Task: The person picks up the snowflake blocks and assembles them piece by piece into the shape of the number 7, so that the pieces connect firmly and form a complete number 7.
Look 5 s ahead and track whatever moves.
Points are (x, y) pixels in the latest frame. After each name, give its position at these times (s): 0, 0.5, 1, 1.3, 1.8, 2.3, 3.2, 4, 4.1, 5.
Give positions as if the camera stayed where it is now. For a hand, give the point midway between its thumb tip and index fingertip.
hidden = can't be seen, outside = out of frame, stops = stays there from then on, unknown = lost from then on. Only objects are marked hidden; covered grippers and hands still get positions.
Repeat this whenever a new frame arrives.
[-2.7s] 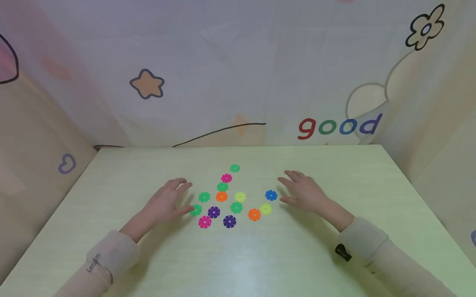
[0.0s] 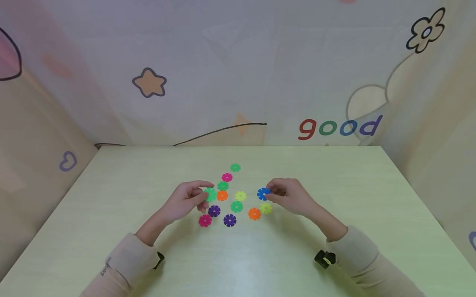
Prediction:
green snowflake block: (210, 196) (218, 192) (224, 191) (228, 192) (231, 193) (232, 196) (233, 198) stops
blue snowflake block: (264, 194) (257, 193) (250, 192) (248, 192) (245, 192) (245, 196) (245, 198) (241, 198) stops
left hand: (216, 189) (223, 186) (229, 188) (232, 188) (235, 190) (237, 192) (238, 195) (235, 195) stops
right hand: (266, 193) (259, 192) (254, 192) (252, 191) (248, 194) (248, 197) (248, 199) (258, 197) (260, 199) (268, 204)

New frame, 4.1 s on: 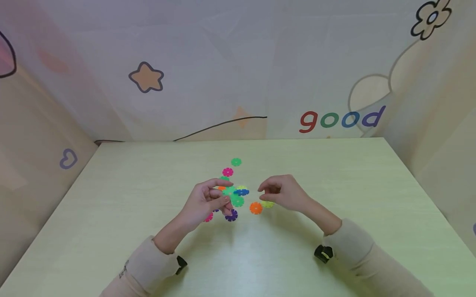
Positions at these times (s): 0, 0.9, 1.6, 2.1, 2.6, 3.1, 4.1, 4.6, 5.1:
yellow snowflake block: (268, 204) (268, 204) (270, 204) (267, 207) (269, 203) (269, 197) (268, 191) (264, 192) (261, 194)
right hand: (261, 193) (269, 198) (272, 200) (268, 202) (270, 197) (269, 191) (269, 185) (265, 187) (261, 187)

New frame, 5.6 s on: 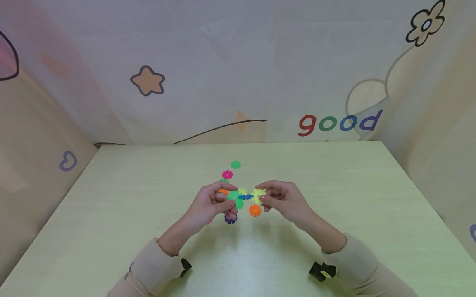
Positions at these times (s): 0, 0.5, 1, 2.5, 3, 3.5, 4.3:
green snowflake block: (234, 198) (233, 198) (232, 198) (227, 203) (221, 205) (219, 206) (216, 207)
blue snowflake block: (245, 197) (244, 198) (243, 198) (237, 203) (233, 203) (232, 205) (229, 206)
yellow snowflake block: (259, 196) (257, 197) (255, 198) (249, 202) (245, 202) (244, 206) (241, 207)
left hand: (240, 194) (239, 195) (237, 195) (246, 201) (243, 201) (241, 204) (239, 205)
right hand: (258, 191) (257, 192) (254, 193) (250, 200) (255, 200) (262, 198) (258, 206)

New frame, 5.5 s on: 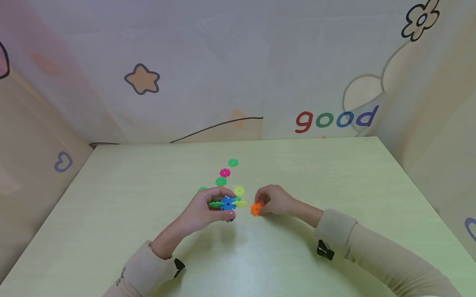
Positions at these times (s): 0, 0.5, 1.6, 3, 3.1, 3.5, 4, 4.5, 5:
orange snowflake block: (256, 210) (258, 206) (260, 201) (254, 203) (254, 202) (253, 202) (250, 203) stops
right hand: (258, 205) (259, 201) (260, 197) (255, 198) (254, 198) (253, 198) (250, 199) stops

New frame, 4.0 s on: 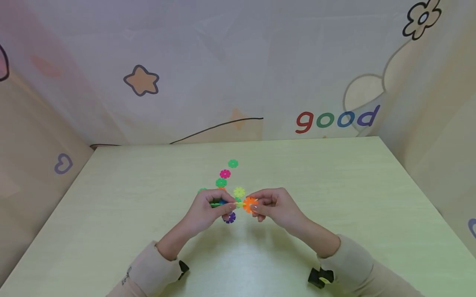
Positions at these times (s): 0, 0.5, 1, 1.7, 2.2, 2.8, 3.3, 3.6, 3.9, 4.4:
blue snowflake block: (224, 202) (223, 202) (223, 201) (223, 202) (218, 203) (213, 204) stops
yellow snowflake block: (239, 204) (239, 203) (238, 204) (238, 204) (232, 203) (228, 205) stops
orange snowflake block: (250, 205) (249, 205) (248, 205) (247, 204) (241, 203) (236, 204) stops
left hand: (239, 202) (239, 202) (238, 202) (240, 200) (234, 202) (229, 203) stops
right hand: (250, 200) (250, 200) (248, 201) (248, 195) (249, 188) (246, 166) (241, 158) (238, 157) (236, 159) (236, 162)

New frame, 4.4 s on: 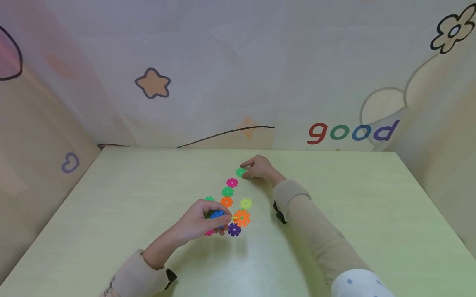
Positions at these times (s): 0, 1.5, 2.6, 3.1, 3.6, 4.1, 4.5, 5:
blue snowflake block: (218, 215) (220, 213) (223, 213) (222, 215) (224, 217) (225, 217) stops
green snowflake block: (241, 172) (256, 177) (265, 195) (267, 204) (271, 212) (270, 217) (268, 218) (266, 220)
left hand: (234, 216) (237, 213) (240, 210) (241, 212) (242, 212) (244, 213) (244, 215) (245, 218)
right hand: (244, 170) (258, 173) (266, 189) (267, 196) (270, 203) (268, 207) (266, 208) (265, 210)

